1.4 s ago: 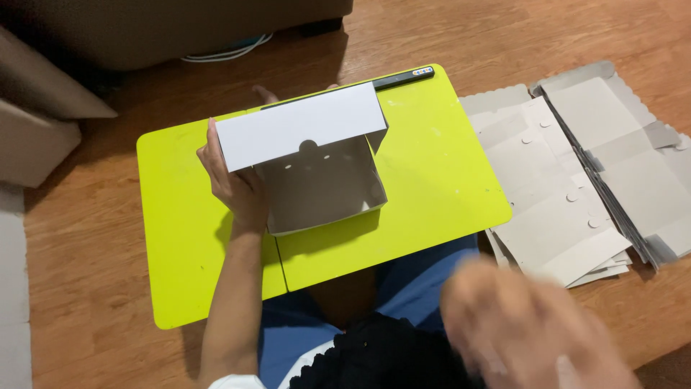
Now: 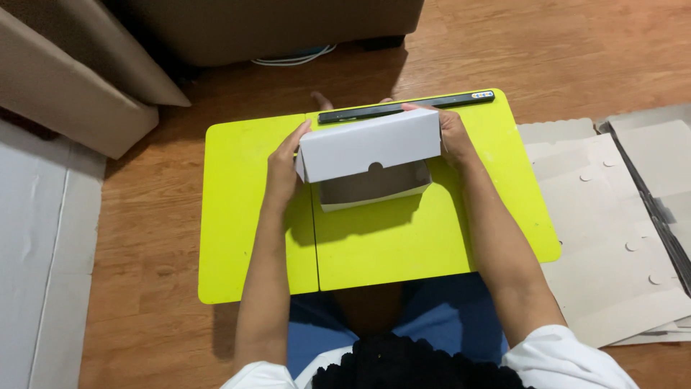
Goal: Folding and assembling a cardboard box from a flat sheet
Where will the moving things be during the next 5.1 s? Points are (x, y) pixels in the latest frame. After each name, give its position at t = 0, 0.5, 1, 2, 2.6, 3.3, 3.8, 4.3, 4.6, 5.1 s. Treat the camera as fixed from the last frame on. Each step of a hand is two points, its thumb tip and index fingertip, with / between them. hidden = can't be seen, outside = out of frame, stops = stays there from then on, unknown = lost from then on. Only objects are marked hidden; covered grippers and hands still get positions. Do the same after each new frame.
white cardboard box: (370, 159) (369, 161) (369, 164) (362, 138) (355, 135) (346, 134) (339, 134) (342, 139) (343, 139) (348, 133)
left hand: (309, 156)/(305, 120) (302, 162)/(310, 125) (306, 147)/(296, 132) (297, 136)/(293, 121) (295, 136)/(288, 118) (342, 155)/(327, 130) (385, 150)/(405, 129) (398, 153)/(404, 126) (399, 156)/(408, 131) (351, 144)/(320, 105)
right hand: (410, 130)/(404, 108) (443, 130)/(419, 90) (426, 120)/(414, 109) (440, 108)/(428, 89) (418, 124)/(415, 100) (418, 124)/(412, 95) (402, 146)/(396, 131) (402, 149)/(402, 142) (402, 150)/(404, 145) (430, 101)/(430, 78)

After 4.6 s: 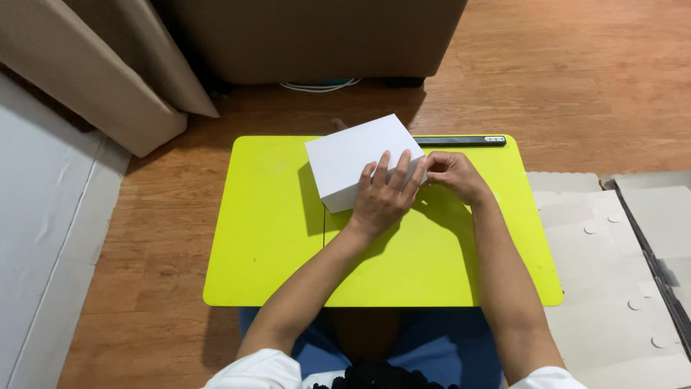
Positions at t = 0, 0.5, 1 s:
left hand: (412, 183)/(425, 160) (370, 166)/(347, 127) (353, 159)/(314, 124)
right hand: (416, 178)/(418, 174) (447, 136)/(449, 115) (396, 157)/(397, 141)

